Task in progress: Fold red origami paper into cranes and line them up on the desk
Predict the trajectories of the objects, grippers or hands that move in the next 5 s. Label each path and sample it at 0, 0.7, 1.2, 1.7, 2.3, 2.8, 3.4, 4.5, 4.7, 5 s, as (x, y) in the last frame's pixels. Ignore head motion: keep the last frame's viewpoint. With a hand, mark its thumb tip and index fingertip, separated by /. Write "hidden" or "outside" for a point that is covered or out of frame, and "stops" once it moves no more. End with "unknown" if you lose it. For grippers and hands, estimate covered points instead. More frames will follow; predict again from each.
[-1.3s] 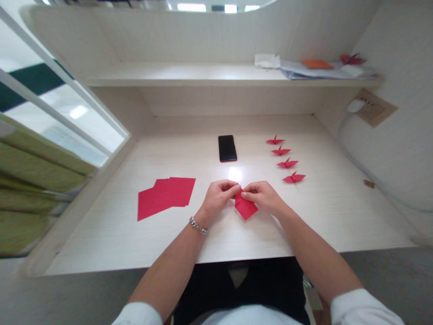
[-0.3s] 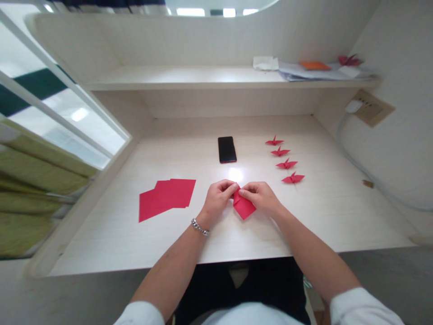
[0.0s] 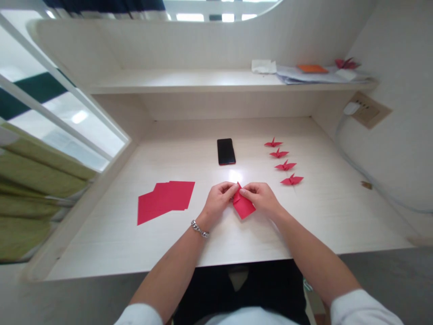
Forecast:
partly folded red origami paper: (242, 204) (242, 202) (244, 204) (252, 192) (235, 193) (234, 197) (233, 200) (242, 189) (239, 192) (239, 192)
left hand: (240, 189)/(240, 191) (241, 191)/(240, 195) (244, 194)/(240, 201) (235, 185)/(233, 197) (236, 184)/(235, 189) (235, 188)/(235, 193) (234, 192)/(234, 197) (230, 186)/(232, 186) (239, 189)/(237, 190) (235, 187)/(236, 179)
right hand: (241, 192)/(240, 195) (242, 189)/(243, 193) (244, 184)/(246, 188) (256, 175)/(257, 178) (247, 180)/(246, 186) (247, 186)/(249, 191) (252, 198)/(249, 201) (255, 184)/(256, 186) (247, 188)/(248, 189) (245, 188)/(245, 187)

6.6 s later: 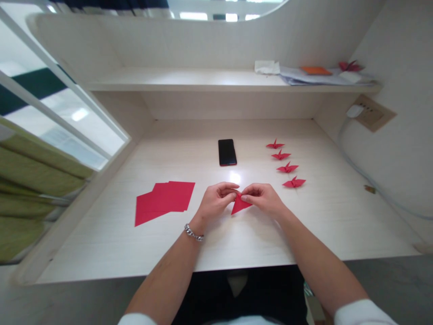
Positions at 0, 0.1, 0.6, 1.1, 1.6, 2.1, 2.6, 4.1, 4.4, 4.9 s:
left hand: (238, 195)/(238, 188) (238, 195)/(238, 189) (241, 195)/(237, 189) (240, 195)/(236, 189) (241, 196)/(238, 190) (242, 197)/(242, 196) (244, 196)/(246, 197) (241, 195)/(241, 200) stops

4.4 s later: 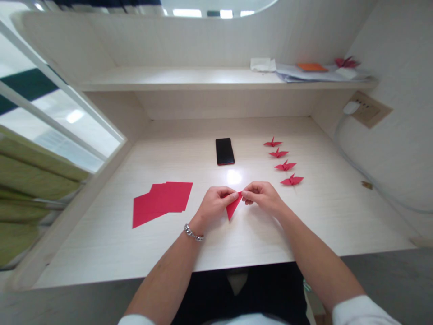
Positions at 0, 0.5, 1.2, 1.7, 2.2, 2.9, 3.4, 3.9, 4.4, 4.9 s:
partly folded red origami paper: (233, 206) (233, 208) (234, 203) (235, 205) (226, 196) (240, 206) (241, 203) (240, 200) (239, 193) (238, 187)
left hand: (240, 195)/(240, 200) (241, 197)/(242, 200) (237, 192)/(235, 197) (239, 196)/(239, 199) (226, 188)/(225, 191) (234, 201)/(238, 204) (236, 197)/(236, 199) (236, 193)/(236, 192) (235, 190)/(235, 187) (243, 201)/(237, 192)
right hand: (242, 194)/(243, 196) (241, 195)/(242, 198) (242, 194)/(242, 197) (242, 198)/(240, 200) (253, 187)/(252, 190) (247, 197)/(246, 199) (248, 195)/(248, 197) (247, 193)/(248, 196) (248, 181)/(245, 188) (240, 193)/(239, 191)

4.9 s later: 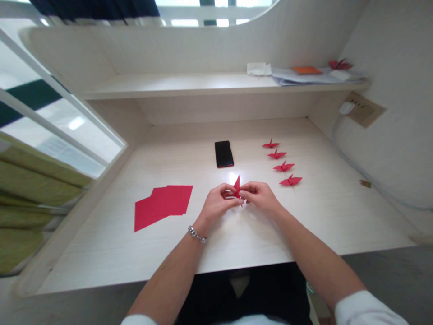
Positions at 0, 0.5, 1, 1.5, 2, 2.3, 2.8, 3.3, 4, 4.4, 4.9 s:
left hand: (242, 202)/(236, 193) (242, 203)/(236, 195) (242, 204)/(236, 197) (242, 204)/(236, 197) (242, 205)/(237, 198) (242, 206)/(236, 199) (242, 206)/(235, 199) (241, 201)/(236, 198) (240, 198)/(235, 188) (232, 188)/(236, 187) (234, 189)/(236, 186)

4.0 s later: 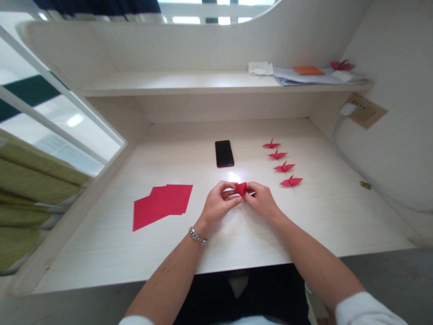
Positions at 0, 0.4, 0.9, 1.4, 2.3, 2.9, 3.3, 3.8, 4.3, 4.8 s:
partly folded red origami paper: (241, 190) (238, 192) (239, 193) (238, 192) (232, 192) (230, 193) (245, 186) (241, 194) stops
left hand: (241, 199)/(235, 188) (233, 188)/(237, 187) (235, 189)/(237, 186) (233, 186)/(237, 187) (235, 193)/(237, 183) (233, 192)/(234, 183) (237, 195)/(234, 176) (236, 190)/(237, 186) (233, 187)/(235, 187) (237, 190)/(236, 187)
right hand: (245, 193)/(240, 193) (243, 193)/(237, 190) (241, 193)/(238, 189) (241, 192)/(238, 191) (241, 194)/(236, 193) (240, 195)/(234, 193) (248, 189)/(242, 183) (246, 192)/(239, 186) stops

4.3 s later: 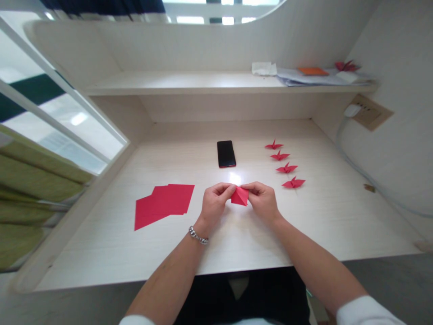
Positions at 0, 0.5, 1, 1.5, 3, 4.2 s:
partly folded red origami paper: (240, 196) (241, 195) (236, 187) (238, 190) stops

